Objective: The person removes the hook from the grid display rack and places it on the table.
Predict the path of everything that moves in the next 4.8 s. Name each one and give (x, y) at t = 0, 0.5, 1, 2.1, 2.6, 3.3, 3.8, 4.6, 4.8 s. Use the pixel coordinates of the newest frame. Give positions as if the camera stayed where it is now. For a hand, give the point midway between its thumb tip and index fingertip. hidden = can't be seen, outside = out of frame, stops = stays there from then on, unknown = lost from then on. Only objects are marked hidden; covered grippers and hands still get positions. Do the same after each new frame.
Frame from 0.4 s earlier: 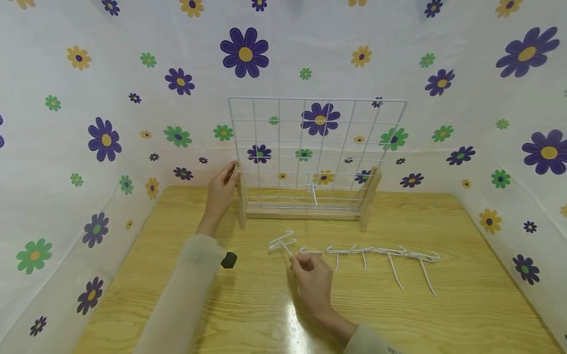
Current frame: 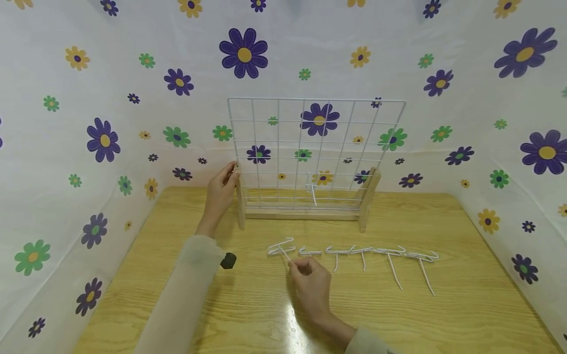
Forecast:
right hand: (291, 263) (292, 266) (283, 271) (280, 275) (283, 272) (287, 266) (304, 228) (313, 203) (312, 202)

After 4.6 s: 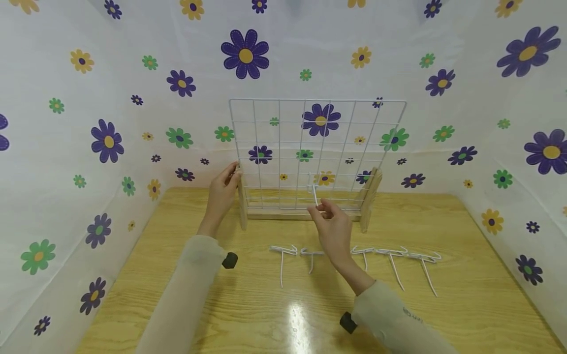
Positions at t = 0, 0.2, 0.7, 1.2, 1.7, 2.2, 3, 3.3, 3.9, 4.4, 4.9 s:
white metal display hook: (315, 190) (315, 190) (315, 190) (315, 189) (317, 188) (319, 187) (318, 192) (307, 203) (276, 229) (261, 239) (257, 241)
right hand: (314, 203) (314, 203) (314, 202) (317, 200) (321, 198) (325, 196) (328, 207) (317, 218) (288, 242) (270, 250) (265, 249)

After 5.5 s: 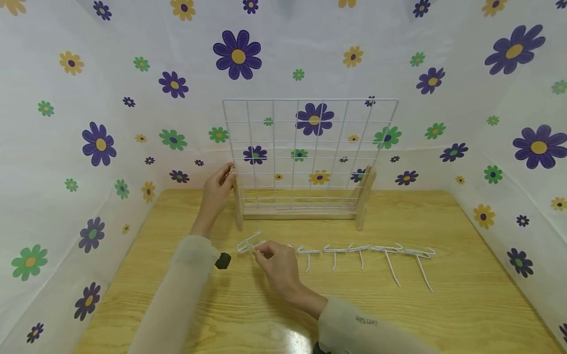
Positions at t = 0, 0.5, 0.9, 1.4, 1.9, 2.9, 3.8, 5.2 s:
white metal display hook: (251, 246) (248, 251) (245, 253) stops
right hand: (257, 251) (254, 256) (249, 262) (245, 267) (244, 272) (246, 274) (245, 274) (266, 243)

